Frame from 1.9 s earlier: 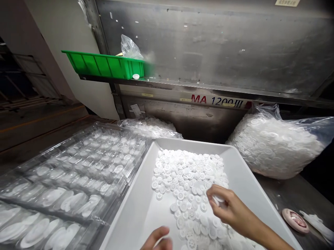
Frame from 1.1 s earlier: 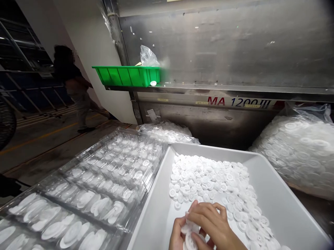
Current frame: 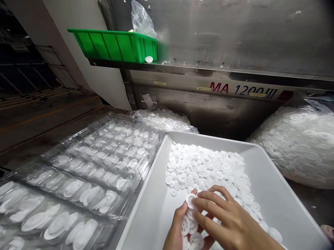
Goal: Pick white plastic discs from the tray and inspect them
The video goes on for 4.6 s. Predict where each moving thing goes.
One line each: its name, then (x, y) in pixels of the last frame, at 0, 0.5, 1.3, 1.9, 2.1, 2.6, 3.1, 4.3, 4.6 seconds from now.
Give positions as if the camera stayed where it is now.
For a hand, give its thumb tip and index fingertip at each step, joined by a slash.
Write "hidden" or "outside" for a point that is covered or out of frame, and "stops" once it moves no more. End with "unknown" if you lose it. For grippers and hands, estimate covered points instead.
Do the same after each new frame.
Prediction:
handful of white plastic discs: (190, 224) (189, 223) (191, 223) (190, 222) (190, 221) (186, 221) (185, 220) stops
left hand: (188, 199)/(197, 194) (185, 196)/(187, 191) (189, 202)/(189, 193) (188, 202)/(186, 193) (187, 203)/(187, 192) (182, 203)/(183, 192) (182, 202)/(184, 190) (178, 201)/(181, 188) (178, 200)/(180, 187)
right hand: (205, 220)/(195, 216) (203, 205)/(202, 207) (202, 199)/(199, 200) (201, 212)/(202, 208) (199, 208)/(202, 211) (207, 223)/(202, 223) (197, 231)/(189, 226) (207, 220)/(208, 215) (213, 222)/(213, 221)

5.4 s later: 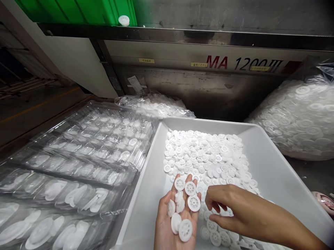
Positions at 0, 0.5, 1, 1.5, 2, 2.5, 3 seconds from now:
handful of white plastic discs: (183, 208) (183, 207) (191, 209) (187, 210) stops
left hand: (175, 190)/(179, 176) (174, 191)/(179, 177) (185, 192)/(186, 179) (182, 191)/(186, 177) (180, 190)/(183, 175) (180, 191)/(183, 178) (179, 189)/(182, 178)
right hand: (217, 218)/(218, 217) (216, 218)/(217, 218) (200, 190)/(203, 192) (201, 213)/(196, 215) (210, 194)/(200, 190) (219, 198)/(226, 207) (213, 202)/(209, 202)

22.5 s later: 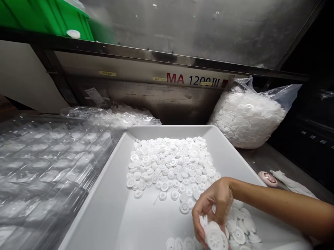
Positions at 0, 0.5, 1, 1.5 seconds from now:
handful of white plastic discs: (214, 233) (179, 210) (155, 217) (163, 223)
right hand: (228, 235)/(205, 238) (193, 221)/(172, 205) (178, 228)/(136, 216) (173, 200)/(163, 203)

